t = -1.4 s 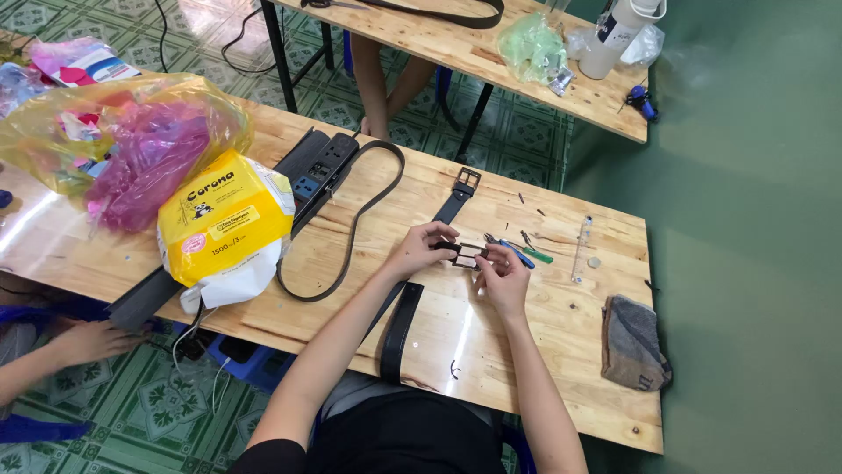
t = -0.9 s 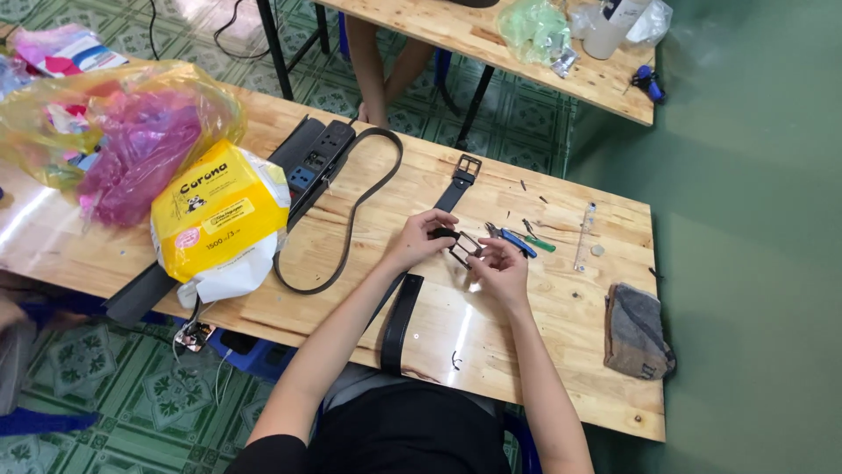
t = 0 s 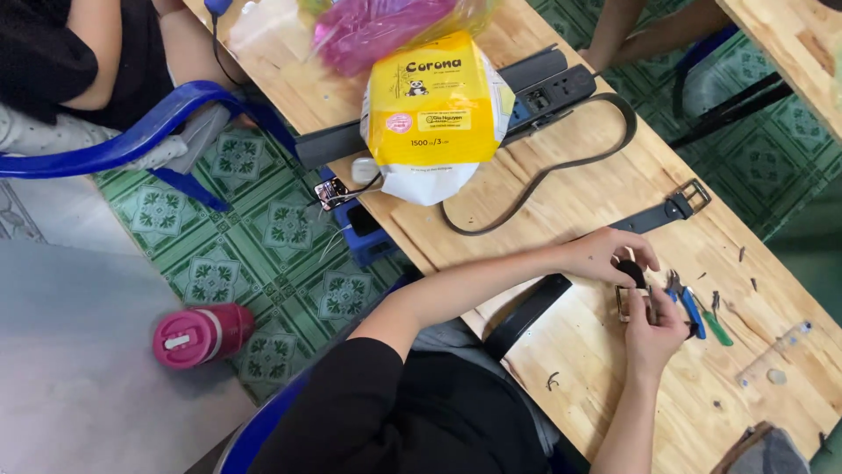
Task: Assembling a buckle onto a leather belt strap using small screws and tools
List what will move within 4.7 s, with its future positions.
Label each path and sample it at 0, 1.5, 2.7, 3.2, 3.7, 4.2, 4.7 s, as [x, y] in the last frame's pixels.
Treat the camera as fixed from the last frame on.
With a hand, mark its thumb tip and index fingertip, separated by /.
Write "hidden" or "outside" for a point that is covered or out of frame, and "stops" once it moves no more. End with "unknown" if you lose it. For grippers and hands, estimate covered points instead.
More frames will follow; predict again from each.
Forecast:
metal buckle with black leather tab: [633, 292] [603, 292] [601, 289] [601, 287] [602, 287] [617, 288] [614, 288]
black leather strap without buckle: [526, 316] [526, 316] [526, 316] [526, 316] [526, 316] [526, 316] [548, 312]
left hand: [637, 285]/[658, 266] [333, 291]/[344, 247] [384, 258]/[367, 240] [379, 275]/[376, 246] [398, 268]/[390, 258] [394, 290]/[383, 286] [520, 334]/[532, 320]
right hand: [631, 292]/[645, 287] [597, 293]/[603, 292] [597, 288]/[602, 287] [598, 286]/[603, 285] [599, 287]/[605, 286] [610, 292]/[620, 286] [611, 294]/[622, 289]

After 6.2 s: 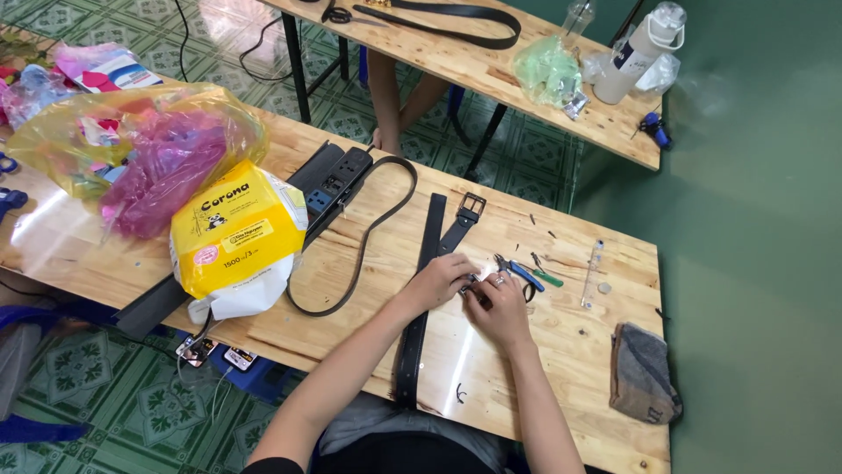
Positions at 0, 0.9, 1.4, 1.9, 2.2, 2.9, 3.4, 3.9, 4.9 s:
left hand: [471, 280]/[479, 273] [471, 305]/[475, 281] [473, 276]/[475, 273] [472, 274]/[477, 260] [476, 277]/[479, 260] [474, 277]/[478, 262] [473, 275]/[479, 260] stops
right hand: [465, 292]/[473, 292] [481, 282]/[483, 285] [482, 279]/[482, 279] [475, 291]/[483, 264] [481, 285]/[484, 269] [489, 279]/[497, 267] [492, 281]/[500, 267] [490, 279]/[498, 266] [485, 281]/[491, 268]

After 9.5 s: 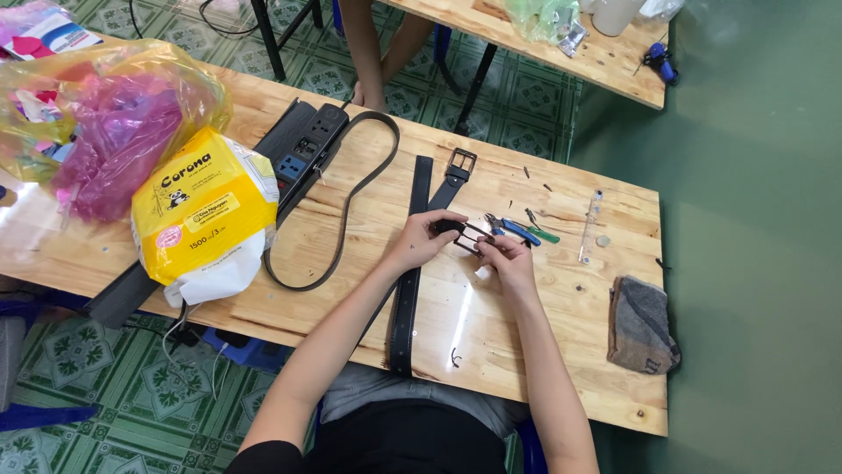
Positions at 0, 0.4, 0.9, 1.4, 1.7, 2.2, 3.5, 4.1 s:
left hand: [459, 231]/[467, 216] [457, 227]/[465, 213] [458, 232]/[464, 222] [469, 248]/[472, 223] [464, 243]/[466, 221] [457, 232]/[454, 218] [464, 243]/[466, 222] [464, 255]/[466, 231]
right hand: [480, 248]/[483, 239] [473, 248]/[483, 233] [477, 246]/[489, 226] [489, 245]/[492, 229] [485, 239]/[489, 222] [472, 243]/[482, 224] [481, 238]/[475, 233] [484, 243]/[480, 237]

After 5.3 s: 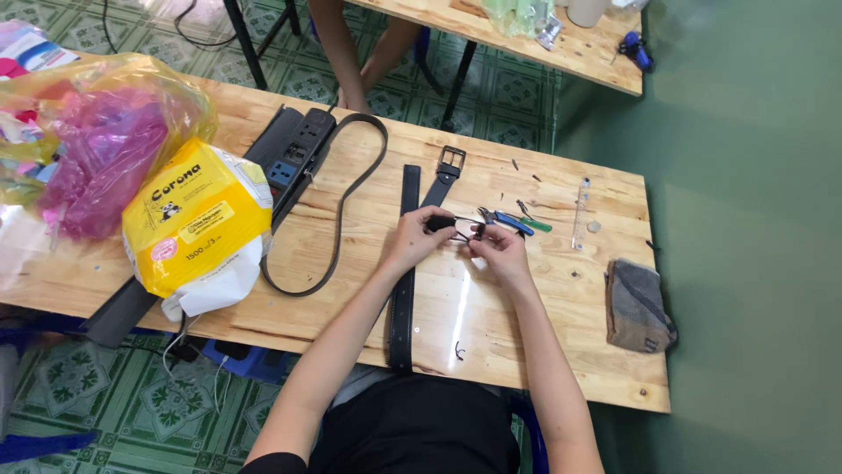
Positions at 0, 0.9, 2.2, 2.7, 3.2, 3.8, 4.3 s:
right hand: [469, 245]/[472, 229] [474, 235]/[478, 226] [483, 231]/[482, 224] [482, 233]/[479, 223] [483, 232]/[479, 221] [481, 232]/[474, 224] [470, 240]/[470, 225]

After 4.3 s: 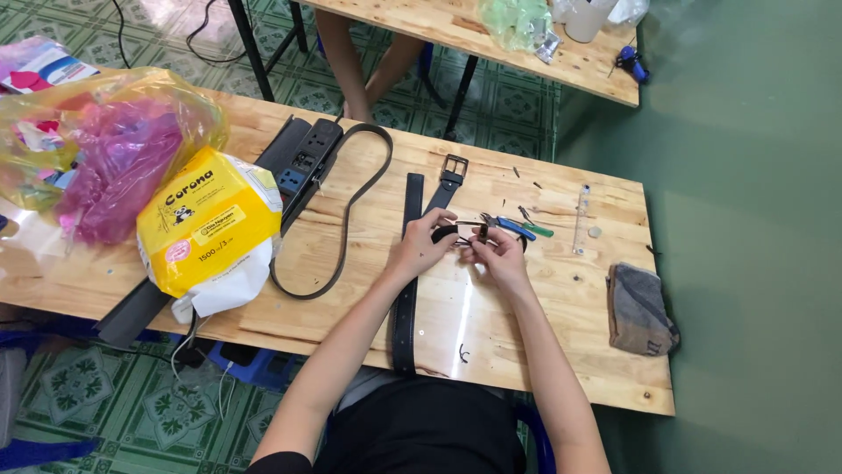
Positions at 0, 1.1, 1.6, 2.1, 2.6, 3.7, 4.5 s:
right hand: [472, 244]/[473, 229] [468, 249]/[469, 235] [471, 246]/[474, 238] [473, 243]/[484, 226] [472, 245]/[481, 227] [485, 240]/[498, 225] [475, 251]/[482, 228]

